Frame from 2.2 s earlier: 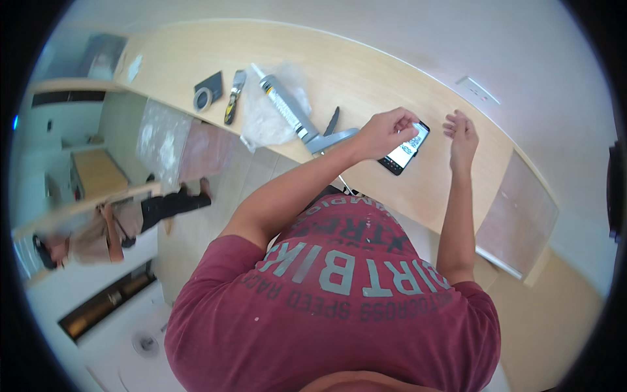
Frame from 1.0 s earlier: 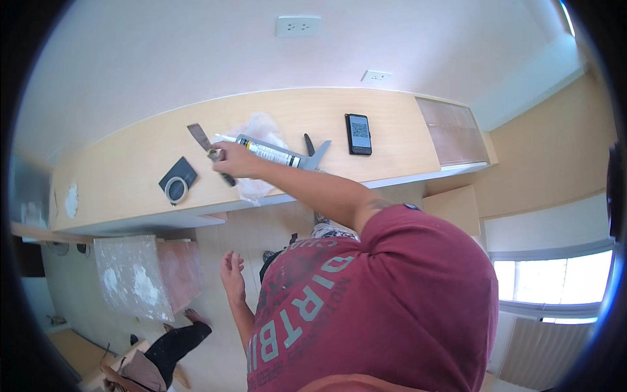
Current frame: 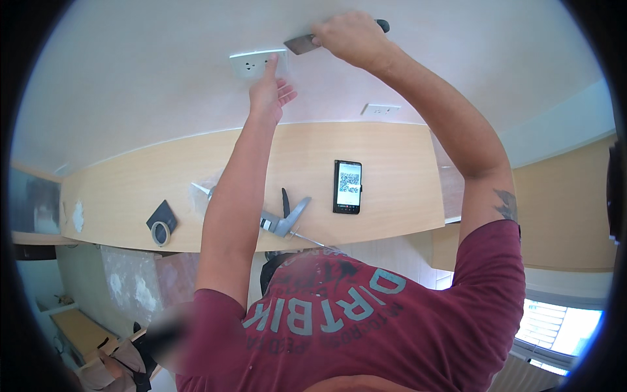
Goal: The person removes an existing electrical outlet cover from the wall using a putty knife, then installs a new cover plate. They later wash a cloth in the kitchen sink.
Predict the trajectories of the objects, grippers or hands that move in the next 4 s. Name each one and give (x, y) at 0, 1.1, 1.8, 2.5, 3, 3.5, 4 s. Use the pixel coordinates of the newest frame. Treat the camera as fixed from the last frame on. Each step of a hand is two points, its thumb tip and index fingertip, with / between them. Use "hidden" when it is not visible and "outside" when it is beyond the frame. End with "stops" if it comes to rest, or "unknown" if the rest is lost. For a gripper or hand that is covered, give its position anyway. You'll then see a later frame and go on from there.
putty knife with black and yellow handle: (331, 37) (325, 36) (325, 37) (314, 44) (355, 125) (426, 168) (428, 107)
white outlet cover plate: (259, 64) (259, 64) (261, 63) (254, 70) (201, 193) (283, 203) (378, 148)
left hand: (275, 55)/(276, 76) (279, 50)/(272, 63) (276, 51)/(273, 59) (269, 58)/(273, 64) (207, 194)/(211, 178) (288, 203)/(286, 165) (365, 126)/(361, 135)
right hand: (319, 39)/(326, 36) (313, 43)/(325, 36) (314, 44)/(325, 37) (306, 51)/(314, 42) (352, 123)/(367, 127) (425, 165)/(426, 162) (418, 106)/(417, 107)

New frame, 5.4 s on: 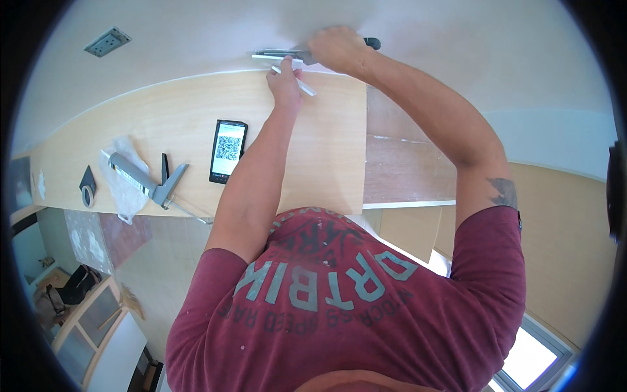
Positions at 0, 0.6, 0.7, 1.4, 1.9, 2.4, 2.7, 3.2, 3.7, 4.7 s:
putty knife with black and yellow handle: (335, 50) (351, 126) (331, 137) (142, 216) (88, 199) (101, 211) (103, 193) (99, 196) (98, 201) (81, 198)
white outlet cover plate: (294, 80) (253, 208) (234, 225) (111, 311) (107, 262) (106, 280) (101, 274) (100, 272) (109, 274) (99, 252)
white outlet cover plate: (277, 59) (268, 161) (232, 177) (116, 309) (109, 258) (109, 277) (103, 271) (102, 270) (110, 273) (100, 251)
paint-splattered wooden box: (101, 240) (101, 240) (101, 240) (101, 240) (101, 240) (101, 240) (98, 232) (99, 225) (115, 238) (141, 254)
left hand: (287, 55)/(285, 60) (277, 168)/(268, 137) (241, 182)/(241, 154) (129, 298)/(128, 274) (115, 250)/(124, 250) (111, 273)/(118, 273) (107, 267)/(111, 263) (106, 264)/(113, 263) (117, 270)/(124, 269) (107, 243)/(115, 257)
right hand: (323, 54)/(323, 53) (346, 124)/(358, 133) (323, 132)/(331, 142) (138, 220)/(148, 218) (88, 205)/(95, 201) (98, 216)/(101, 208) (99, 200)/(102, 192) (97, 202)/(99, 195) (97, 209)/(99, 203) (81, 205)/(84, 203)

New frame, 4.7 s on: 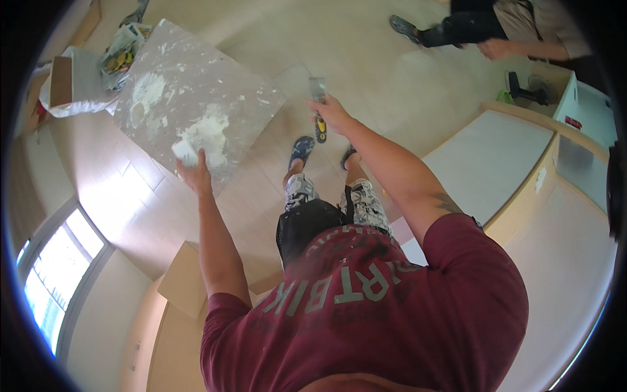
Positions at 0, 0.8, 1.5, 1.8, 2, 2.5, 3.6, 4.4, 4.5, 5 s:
putty knife with black and yellow handle: (319, 110) (400, 183) (526, 189) (545, 223) (545, 228) (545, 228) (543, 227) (543, 222) stops
white outlet cover plate: (186, 153) (220, 122) hidden hidden hidden hidden hidden hidden hidden hidden
white outlet cover plate: (187, 151) (224, 125) hidden hidden hidden hidden hidden hidden hidden hidden
left hand: (201, 150)/(177, 155) (326, 98)/(301, 91) (513, 78)/(501, 76) (554, 160)/(547, 157) (552, 193)/(545, 189) (544, 214)/(537, 207) (541, 214)/(537, 210) (542, 214)/(538, 209) (543, 215)/(539, 209) (543, 210)/(539, 206)
right hand: (309, 102)/(310, 103) (396, 184)/(395, 188) (529, 188)/(523, 189) (547, 222)/(543, 224) (546, 227)/(543, 229) (546, 227)/(543, 226) (544, 224)/(541, 226) stops

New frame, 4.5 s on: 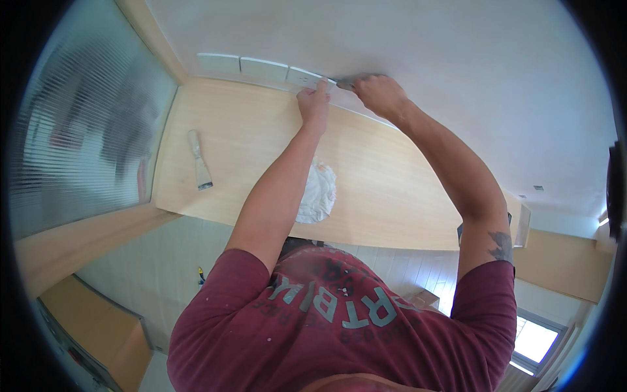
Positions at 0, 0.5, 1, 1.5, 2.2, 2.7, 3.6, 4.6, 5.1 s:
putty knife with black and yellow handle: (356, 87) (353, 94) (318, 66) (313, 64) (309, 80) (267, 55) (265, 55) (253, 52) (256, 53)
white outlet cover plate: (311, 79) (308, 89) (262, 79) (270, 83) (238, 108) (221, 71) (220, 75) (207, 73) (209, 72)
white blank cover plate: (264, 69) (264, 69) (264, 68) (262, 69) (239, 105) (219, 69) (217, 73) (204, 71) (206, 70)
left hand: (326, 78)/(319, 89) (322, 91)/(312, 92) (277, 65)/(277, 75) (279, 63)/(279, 67) (249, 92)/(252, 96) (238, 52)/(244, 61) (238, 59)/(243, 67) (219, 55)/(225, 62) (219, 54)/(226, 62)
right hand: (358, 91)/(364, 92) (355, 95)/(360, 97) (323, 70)/(324, 73) (320, 70)/(319, 72) (307, 81)/(318, 82) (260, 57)/(273, 60) (269, 57)/(272, 58) (255, 58)/(259, 58) (260, 57)/(262, 60)

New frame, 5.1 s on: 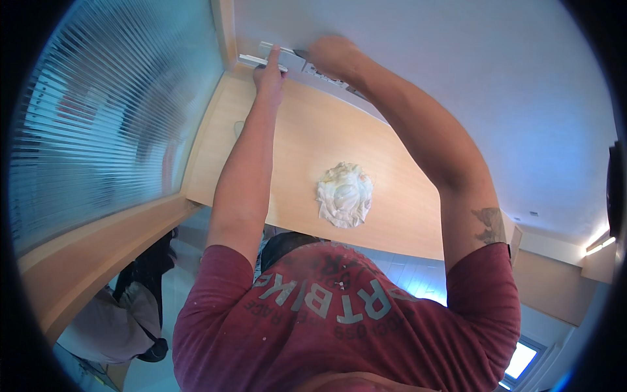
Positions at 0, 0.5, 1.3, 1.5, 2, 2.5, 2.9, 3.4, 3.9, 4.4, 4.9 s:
putty knife with black and yellow handle: (319, 57) (328, 73) (329, 69) (327, 61) (315, 47) (306, 40) (306, 37) (310, 37) (336, 151) (337, 144) hidden
white outlet cover plate: (263, 64) (263, 63) (264, 63) (263, 65) (260, 64) (259, 65) (257, 64) (252, 67) (294, 107) (293, 135) (292, 133)
white blank cover plate: (265, 62) (265, 61) (266, 62) (265, 63) (262, 62) (261, 63) (258, 62) (253, 64) (293, 110) (297, 136) (298, 133)
left hand: (276, 47)/(277, 56) (276, 45)/(275, 56) (274, 47)/(274, 57) (274, 48)/(275, 57) (278, 48)/(279, 57) (277, 49)/(279, 60) (276, 49)/(280, 59) (270, 54)/(264, 56) (300, 118)/(280, 110) (294, 138)/(289, 131) (264, 45)/(267, 58)
right hand: (324, 62)/(323, 65) (319, 76)/(325, 82) (325, 70)/(328, 72) (316, 63)/(317, 65) (299, 59)/(300, 58) (288, 49)/(291, 50) (293, 52)/(296, 50) (298, 44)/(301, 44) (333, 148)/(338, 152) (330, 131)/(337, 126) (292, 56)/(280, 74)

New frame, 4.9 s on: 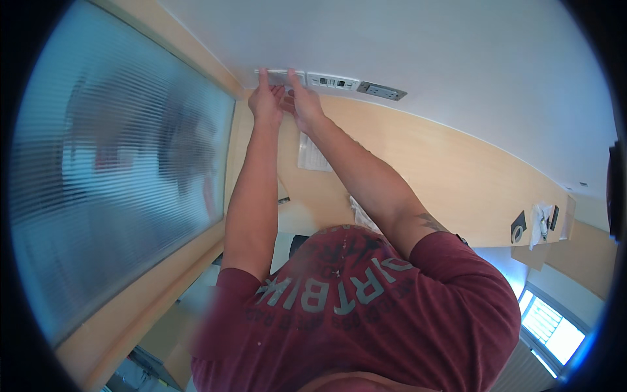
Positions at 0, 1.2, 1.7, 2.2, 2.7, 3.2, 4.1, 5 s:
left hand: (262, 68)/(273, 77) (259, 73)/(268, 82) (257, 71)/(270, 77) (258, 71)/(272, 76) (260, 69)/(268, 80) (269, 73)/(275, 82) (265, 76)/(267, 81) (274, 84)/(266, 88)
right hand: (291, 72)/(290, 89) (293, 76)/(289, 86) (298, 72)/(293, 84) (306, 75)/(296, 85) (367, 167)/(373, 153) (295, 77)/(292, 92) (294, 81)/(292, 93) (293, 83)/(300, 96)

